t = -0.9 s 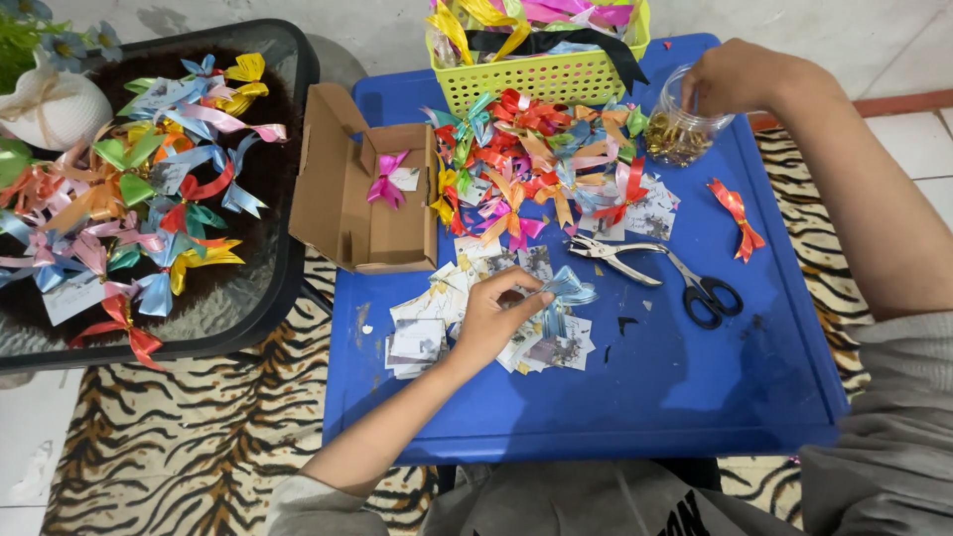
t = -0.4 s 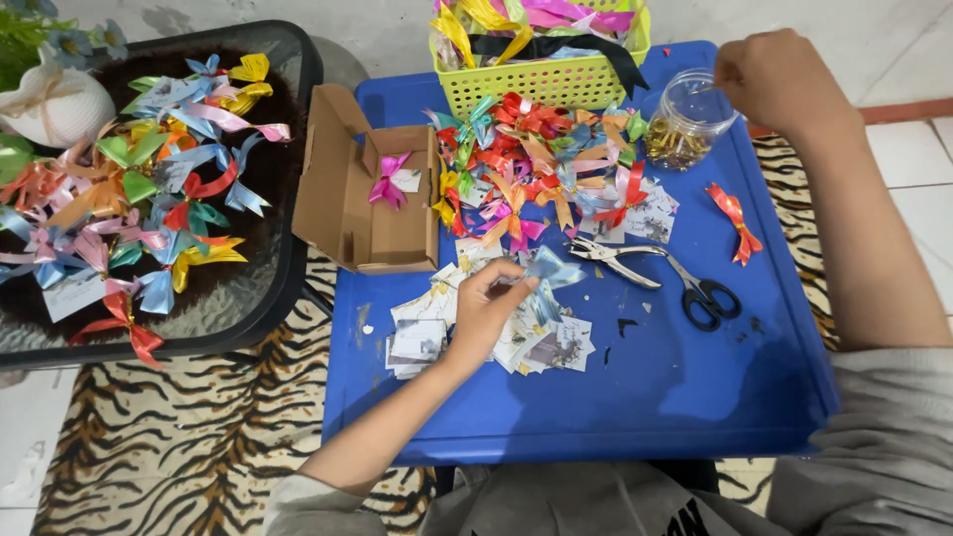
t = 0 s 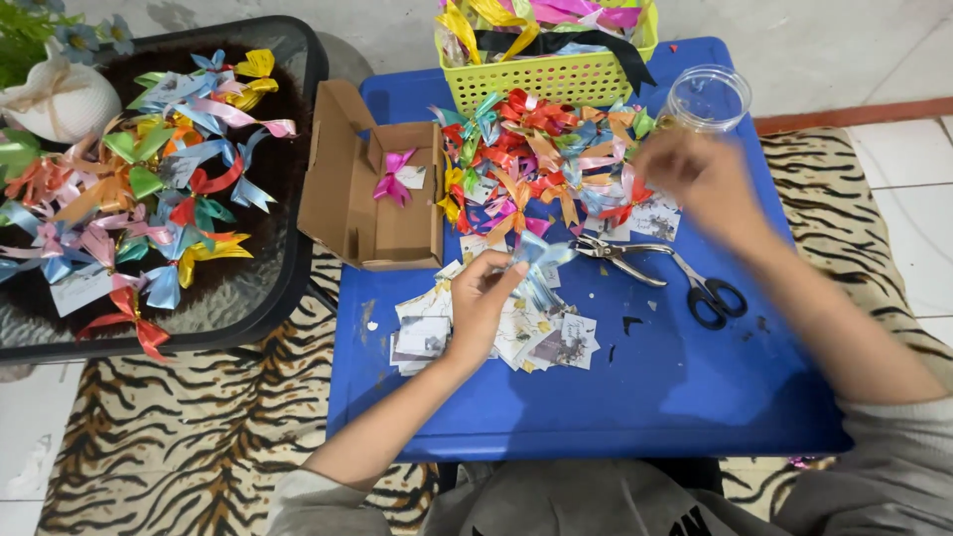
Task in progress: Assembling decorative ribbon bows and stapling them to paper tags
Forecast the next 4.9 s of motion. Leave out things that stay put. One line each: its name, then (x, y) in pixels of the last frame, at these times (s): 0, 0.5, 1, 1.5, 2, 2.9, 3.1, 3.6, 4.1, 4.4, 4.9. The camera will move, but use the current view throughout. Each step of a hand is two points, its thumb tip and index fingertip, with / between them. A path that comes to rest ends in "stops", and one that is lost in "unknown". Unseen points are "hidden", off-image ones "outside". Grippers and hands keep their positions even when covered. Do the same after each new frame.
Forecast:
light blue ribbon bow: (539, 266) (548, 275) (565, 288) (566, 290) (566, 296) (563, 297) (563, 298) (562, 295) stops
left hand: (526, 264)/(524, 268) (535, 271)/(533, 271) (554, 287)/(548, 286) (560, 293)/(550, 284) (558, 293)/(556, 284) (552, 289)/(552, 289) (552, 289)/(553, 291) (548, 284)/(552, 283) (550, 286)/(552, 284) (555, 286)/(555, 268) (550, 286)/(551, 287)
right hand: (639, 178)/(659, 187) (565, 300)/(562, 283) (561, 299)/(568, 292) (557, 302)/(561, 295) (559, 303)/(560, 295) (560, 301)/(567, 305) (563, 297)/(564, 293) (564, 297)/(573, 276) (562, 297)/(562, 294) stops

